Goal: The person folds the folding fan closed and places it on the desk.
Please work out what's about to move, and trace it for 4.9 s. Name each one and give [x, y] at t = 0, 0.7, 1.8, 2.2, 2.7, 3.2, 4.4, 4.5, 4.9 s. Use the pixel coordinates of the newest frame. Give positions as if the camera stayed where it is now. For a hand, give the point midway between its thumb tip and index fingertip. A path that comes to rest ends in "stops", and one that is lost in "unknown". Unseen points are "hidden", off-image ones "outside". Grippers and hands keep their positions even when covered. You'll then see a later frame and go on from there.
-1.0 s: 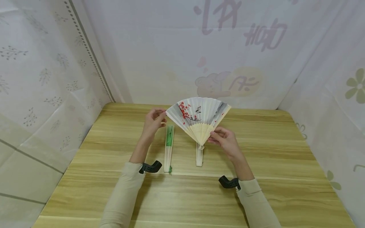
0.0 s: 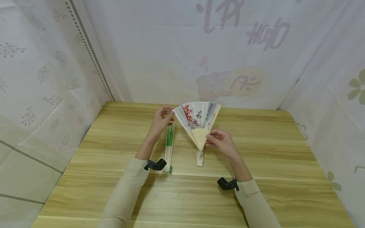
white folding fan with red blossoms: [198, 122] [199, 124] [198, 126] [198, 127] [199, 127] [198, 128] [197, 130] stops
left hand: [169, 111] [174, 110] [179, 109] [180, 109] [182, 108] stops
right hand: [202, 137] [201, 138] [199, 140] [198, 141] [198, 141] [197, 141] [195, 141] stops

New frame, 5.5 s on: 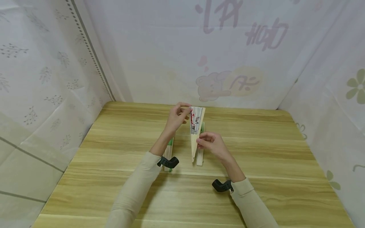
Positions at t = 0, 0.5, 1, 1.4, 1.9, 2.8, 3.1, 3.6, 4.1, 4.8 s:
white folding fan with red blossoms: [196, 131] [196, 131] [195, 132] [193, 132] [194, 132] [195, 133] [195, 134] [198, 133] [206, 135] [213, 135]
left hand: [186, 107] [188, 109] [187, 110] [187, 110] [184, 111] [187, 111] [188, 111] [193, 124] [199, 136] [207, 138]
right hand: [193, 141] [192, 141] [191, 141] [190, 141] [191, 141] [192, 141] [191, 141] [195, 139] [203, 139] [212, 138]

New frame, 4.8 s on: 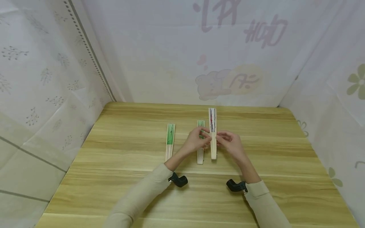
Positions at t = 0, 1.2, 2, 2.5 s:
white folding fan with red blossoms: [213, 133] [228, 140] [231, 146] [230, 147]
left hand: [207, 136] [222, 143] [224, 149] [224, 151]
right hand: [212, 136] [226, 144] [230, 149] [230, 151]

